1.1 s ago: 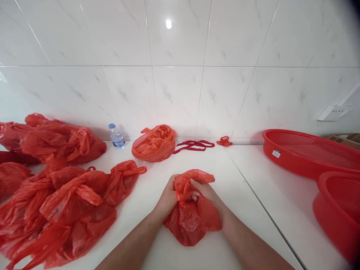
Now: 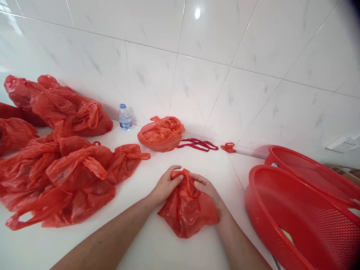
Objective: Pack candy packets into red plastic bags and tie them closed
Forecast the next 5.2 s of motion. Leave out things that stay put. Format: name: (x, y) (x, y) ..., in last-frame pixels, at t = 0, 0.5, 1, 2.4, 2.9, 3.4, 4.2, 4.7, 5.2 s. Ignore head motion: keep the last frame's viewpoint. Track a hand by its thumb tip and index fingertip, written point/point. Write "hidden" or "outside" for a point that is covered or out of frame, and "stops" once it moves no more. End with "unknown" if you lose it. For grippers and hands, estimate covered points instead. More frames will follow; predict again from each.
red plastic bag: (187, 206) (184, 208) (186, 212) (210, 208) (205, 201) (187, 191) (66, 160) hidden hidden
left hand: (183, 175)/(183, 169) (184, 174)/(184, 178) (190, 180)/(189, 183) (217, 253)/(219, 266) (214, 235)/(215, 200) (179, 190)/(181, 184) (98, 160)/(85, 158) (166, 129)/(169, 127) (167, 127)/(164, 127)
right hand: (196, 181)/(190, 174) (186, 186)/(185, 182) (193, 186)/(191, 185) (218, 176)/(216, 172) unknown

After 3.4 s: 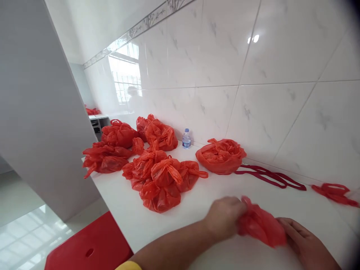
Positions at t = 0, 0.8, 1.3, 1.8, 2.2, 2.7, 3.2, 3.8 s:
red plastic bag: (260, 224) (161, 163) hidden hidden hidden (166, 164) stops
red plastic bag: hidden hidden hidden hidden hidden hidden (278, 162) (259, 188)
red bag stuffed with spare bags: (220, 157) (220, 157) (220, 157) (223, 156) (224, 160) (248, 179) (234, 178) (243, 172)
left hand: (244, 222)/(246, 216) (174, 168)/(167, 165) (228, 151)/(230, 149) (226, 149)/(222, 148) (224, 148)/(227, 146) (250, 192)/(255, 195) (260, 154)/(248, 152) (255, 212)/(266, 222)
right hand: (279, 220)/(273, 222) (275, 219)/(272, 226) (274, 220)/(273, 227) (281, 220)/(277, 225) (275, 220)/(270, 221) (238, 198)/(259, 183) (245, 195)/(246, 189) (246, 208)/(258, 189)

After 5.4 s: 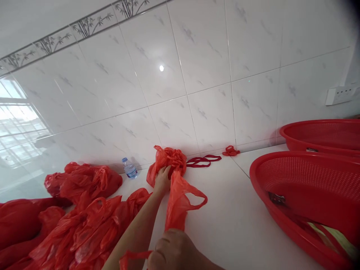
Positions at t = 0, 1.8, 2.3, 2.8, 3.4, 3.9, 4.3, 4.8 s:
red plastic bag: (179, 206) hidden hidden (193, 205) (196, 211) (179, 231) (196, 237) (195, 246)
left hand: (173, 175)/(171, 165) outside/(136, 255) outside (162, 257)/(165, 222) (174, 221)/(176, 222) (148, 227)/(147, 235) (168, 235)/(161, 242) (165, 212)/(166, 220)

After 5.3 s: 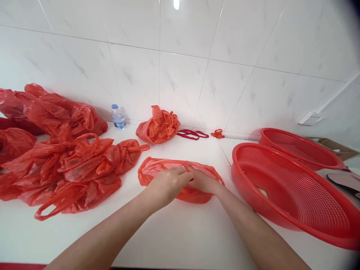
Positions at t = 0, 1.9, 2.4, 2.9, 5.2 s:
red plastic bag: (183, 180) (183, 175) (194, 171) (194, 174) (189, 171)
yellow and red candy packets: (263, 193) (263, 193) (261, 177) (259, 163) (190, 171)
left hand: (178, 182)/(187, 181) (163, 162)/(157, 155) (168, 162)/(167, 160) (169, 166)/(168, 159) (167, 166)/(166, 160)

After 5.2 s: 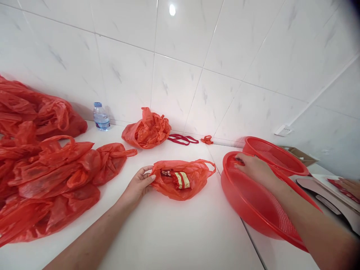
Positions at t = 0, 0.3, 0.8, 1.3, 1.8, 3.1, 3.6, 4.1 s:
red plastic bag: (180, 180) (179, 180) (179, 180) (179, 180) (180, 180) (186, 176) (185, 169) (179, 168)
red plastic colander basket: (267, 201) (267, 201) (267, 201) (283, 204) (297, 203) stops
small dark red candy packet: (238, 161) (200, 161) (167, 183) (167, 183) (167, 183) (167, 183) hidden hidden
right hand: (236, 161)/(235, 158) (200, 166)/(194, 160) (208, 175)/(205, 164) (254, 221)/(243, 203) (222, 198)/(218, 185) (210, 191)/(213, 169) (219, 154)/(215, 154) (203, 157)/(195, 154)

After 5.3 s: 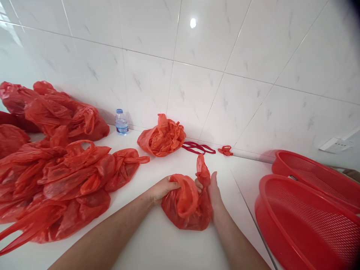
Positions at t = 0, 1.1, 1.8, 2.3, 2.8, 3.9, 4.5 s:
red plastic bag: (188, 202) (190, 205) (188, 205) (186, 205) (188, 209) (205, 199) (210, 208)
left hand: (183, 183)/(184, 182) (188, 188)/(184, 171) (186, 177)/(192, 183) (183, 176)/(188, 179) (190, 187)/(193, 189) (192, 201)/(201, 206) (209, 231)/(210, 200)
right hand: (217, 171)/(200, 178) (192, 176)/(195, 186) (203, 175)/(190, 179) (188, 186)/(187, 180) (193, 187)/(190, 185) (225, 178)/(222, 175) (215, 176)/(214, 179)

